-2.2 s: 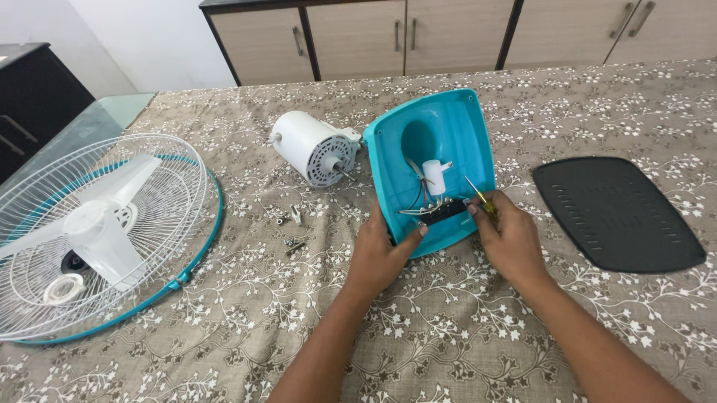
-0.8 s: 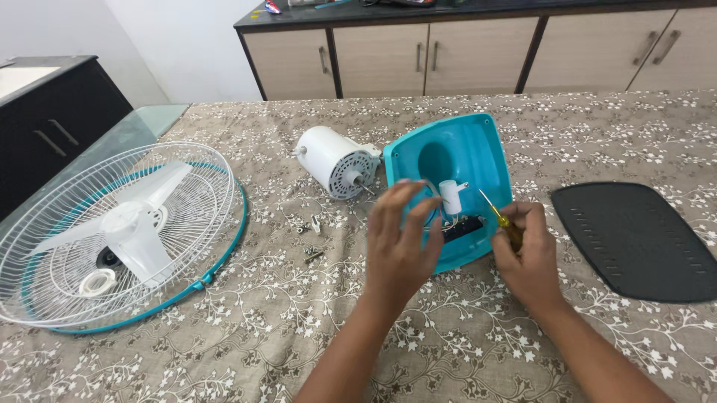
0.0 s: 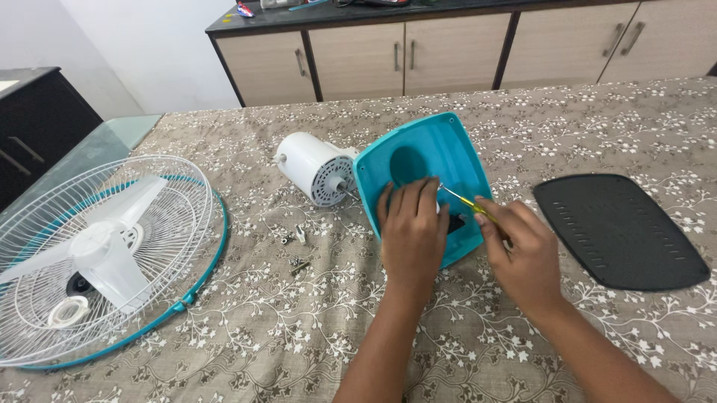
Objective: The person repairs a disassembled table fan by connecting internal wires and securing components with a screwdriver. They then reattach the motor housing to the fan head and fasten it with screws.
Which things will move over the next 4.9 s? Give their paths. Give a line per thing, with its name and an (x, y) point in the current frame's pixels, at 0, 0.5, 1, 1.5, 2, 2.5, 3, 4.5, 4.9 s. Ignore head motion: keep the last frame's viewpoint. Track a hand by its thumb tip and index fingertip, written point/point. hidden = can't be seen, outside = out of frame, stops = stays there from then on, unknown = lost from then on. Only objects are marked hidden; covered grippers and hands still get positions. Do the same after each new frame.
teal fan base with neck: (426, 177) (421, 179) (423, 178) (427, 176) (426, 182) (426, 193) stops
yellow screwdriver: (475, 207) (472, 207) (463, 192) (466, 191) (491, 195) (464, 190) (469, 195) (492, 242) (491, 245)
left hand: (443, 207)/(435, 180) (445, 210)/(435, 184) (445, 209)/(436, 184) (438, 208)/(439, 185) (450, 197)/(448, 165) (377, 181)/(380, 180) (388, 181)/(390, 193) (401, 247)/(389, 228) (406, 252)/(392, 229)
right hand: (477, 218)/(475, 198) (476, 216)/(476, 200) (468, 213)/(477, 194) (470, 201)/(482, 196) (483, 206)/(489, 184) (487, 207)/(475, 189) (472, 212)/(473, 191) (488, 249)/(487, 249) (484, 251)/(483, 249)

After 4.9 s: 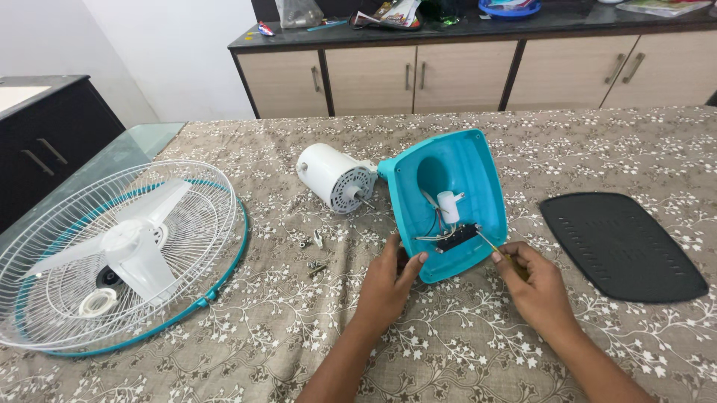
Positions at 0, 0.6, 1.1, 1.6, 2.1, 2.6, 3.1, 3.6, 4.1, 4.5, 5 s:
yellow screwdriver: (502, 253) (502, 257) (507, 258) (481, 276) (475, 277) (476, 276) (472, 276) (468, 272) (472, 275) (512, 256) (518, 258)
left hand: (425, 254)/(410, 234) (426, 252)/(411, 234) (435, 267)/(407, 232) (437, 262)/(416, 249) (431, 255)/(418, 252) (431, 257)/(419, 250) (431, 257)/(419, 254) (430, 256)/(414, 257) (432, 258)/(418, 256) stops
right hand: (495, 258)/(494, 257) (494, 260)/(492, 255) (494, 259)/(499, 252) (471, 282)/(472, 266) (465, 284)/(465, 268) (466, 280)/(467, 264) (464, 281)/(477, 264) (462, 283)/(467, 267) (464, 282)/(468, 267) (505, 260)/(503, 254) (509, 256)/(507, 250)

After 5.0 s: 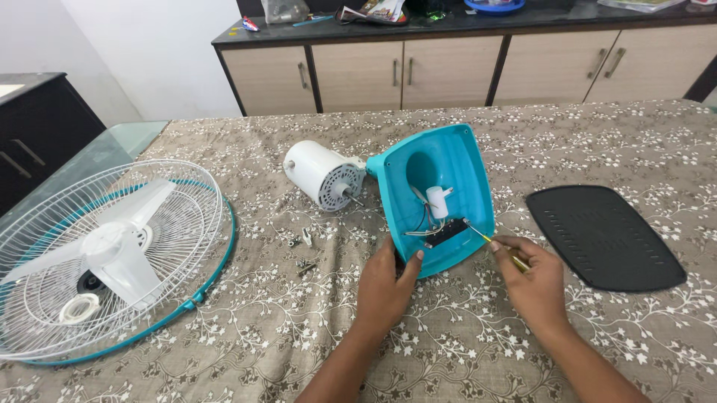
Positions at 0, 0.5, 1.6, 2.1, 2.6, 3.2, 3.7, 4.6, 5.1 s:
teal fan base with neck: (434, 198) (434, 198) (467, 175) (473, 171) (471, 174) (469, 173) stops
yellow screwdriver: (504, 251) (506, 239) (498, 232) (523, 249) (515, 257) (460, 253) (452, 249) (425, 215) (436, 199)
white fan motor housing: (324, 176) (324, 176) (324, 176) (324, 176) (324, 176) (324, 176) (323, 175) (312, 172) (311, 169)
left hand: (419, 253)/(406, 246) (420, 255)/(407, 245) (449, 297)/(450, 244) (445, 291)/(448, 254) (442, 292)/(445, 263) (436, 295)/(444, 272) (351, 202)/(352, 208) (324, 197)/(346, 189) (312, 196)/(339, 186)
right hand: (495, 249)/(493, 243) (504, 240)/(499, 229) (478, 260)/(488, 247) (497, 252)/(503, 245) (482, 257)/(491, 244) (451, 287)/(449, 261) (448, 280)/(450, 262) (413, 197)/(417, 199) (431, 176)/(438, 182)

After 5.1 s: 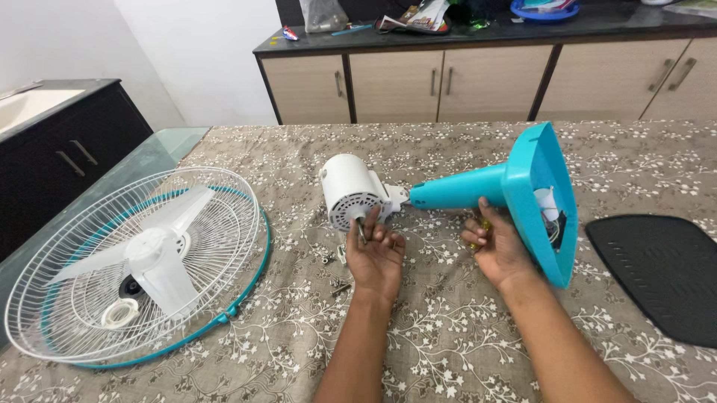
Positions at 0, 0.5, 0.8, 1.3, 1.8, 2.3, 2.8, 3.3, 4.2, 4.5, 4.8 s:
teal fan base with neck: (523, 196) (541, 189) (542, 188) (584, 189) (599, 199) (595, 200) (588, 195) (590, 196) (572, 189) stops
yellow screwdriver: (485, 227) (489, 239) (489, 239) (513, 236) (528, 243) (551, 227) (516, 223) (505, 259) (473, 245) stops
white fan motor housing: (353, 193) (352, 193) (351, 192) (370, 199) (387, 201) (385, 193) (383, 193) (376, 192) (362, 190) stops
left hand: (351, 219)/(379, 210) (354, 220)/(379, 214) (356, 221)/(379, 221) (395, 221)/(391, 247) (403, 237)/(396, 254) (438, 222)/(414, 221) (427, 224)/(432, 202) (425, 227)/(424, 199) (425, 215)/(415, 178) stops
right hand: (481, 202)/(487, 208) (497, 191)/(502, 198) (494, 190)/(502, 203) (531, 181)/(535, 197) (541, 185)/(552, 201) (535, 191)/(544, 204) (490, 209)/(495, 238) (502, 202)/(491, 215) (478, 188)/(476, 194) (472, 191)/(476, 192) (467, 193)/(475, 189)

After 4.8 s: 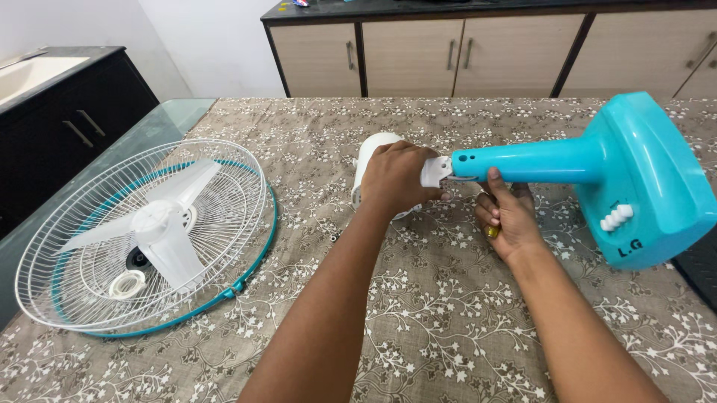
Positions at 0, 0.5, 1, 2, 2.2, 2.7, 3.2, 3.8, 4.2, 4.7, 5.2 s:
teal fan base with neck: (609, 172) (587, 177) (589, 172) (592, 174) (593, 175) (598, 173) (618, 165) (648, 181) (653, 198) stops
yellow screwdriver: (492, 229) (482, 235) (484, 232) (486, 221) (487, 221) (488, 218) (504, 216) (521, 238) (529, 291) (489, 286) (486, 290)
white fan motor housing: (375, 166) (376, 166) (378, 162) (386, 173) (386, 175) (388, 175) (409, 182) (419, 198) (419, 212) stops
left hand: (444, 200)/(433, 157) (445, 203)/(434, 160) (445, 181)/(425, 140) (356, 198)/(335, 180) (391, 225)/(351, 181) (398, 239)/(364, 181) (415, 244)/(385, 186) (434, 275)/(398, 206) (348, 273)/(345, 258) (349, 281)/(352, 264) (365, 261)/(369, 254)
right hand: (492, 173)/(500, 169) (467, 183)/(480, 180) (475, 178)/(481, 179) (478, 174)/(481, 180) (477, 175)/(479, 181) (491, 173)/(485, 176) (517, 167)/(495, 176) (531, 183)/(513, 191) (510, 238)/(502, 241) (477, 286)/(473, 262) (468, 293)/(467, 280)

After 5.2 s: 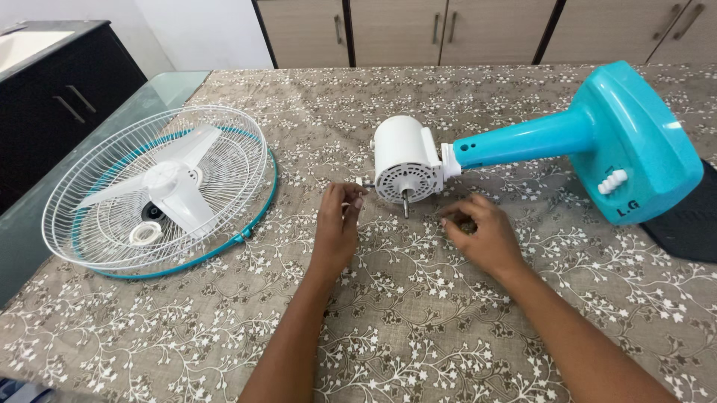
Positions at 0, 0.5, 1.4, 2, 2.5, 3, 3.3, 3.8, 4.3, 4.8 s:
yellow screwdriver: (462, 223) (456, 225) (467, 240) stops
white fan motor housing: (404, 158) (404, 158) (395, 151) (388, 154) stops
long metal bolt: (356, 203) (446, 200) (478, 182) (497, 147) (493, 149) (495, 149) (494, 144) (492, 145) (490, 145) (496, 150)
left hand: (359, 197)/(362, 192) (454, 204)/(446, 197) (463, 167)/(461, 141) (469, 172)/(462, 131) (460, 186)/(461, 129) (455, 182)/(462, 132) (455, 182)/(461, 126) (455, 180)/(463, 127) (457, 177)/(455, 144) (458, 164)/(449, 135)
right hand: (447, 225)/(446, 216) (449, 210)/(451, 192) (476, 189)/(477, 186) (497, 156)/(496, 151) (491, 157)/(492, 151) (495, 157)/(492, 154) (493, 153)/(491, 148) (492, 152)/(489, 148) (492, 153)/(485, 151) (498, 158)/(496, 152)

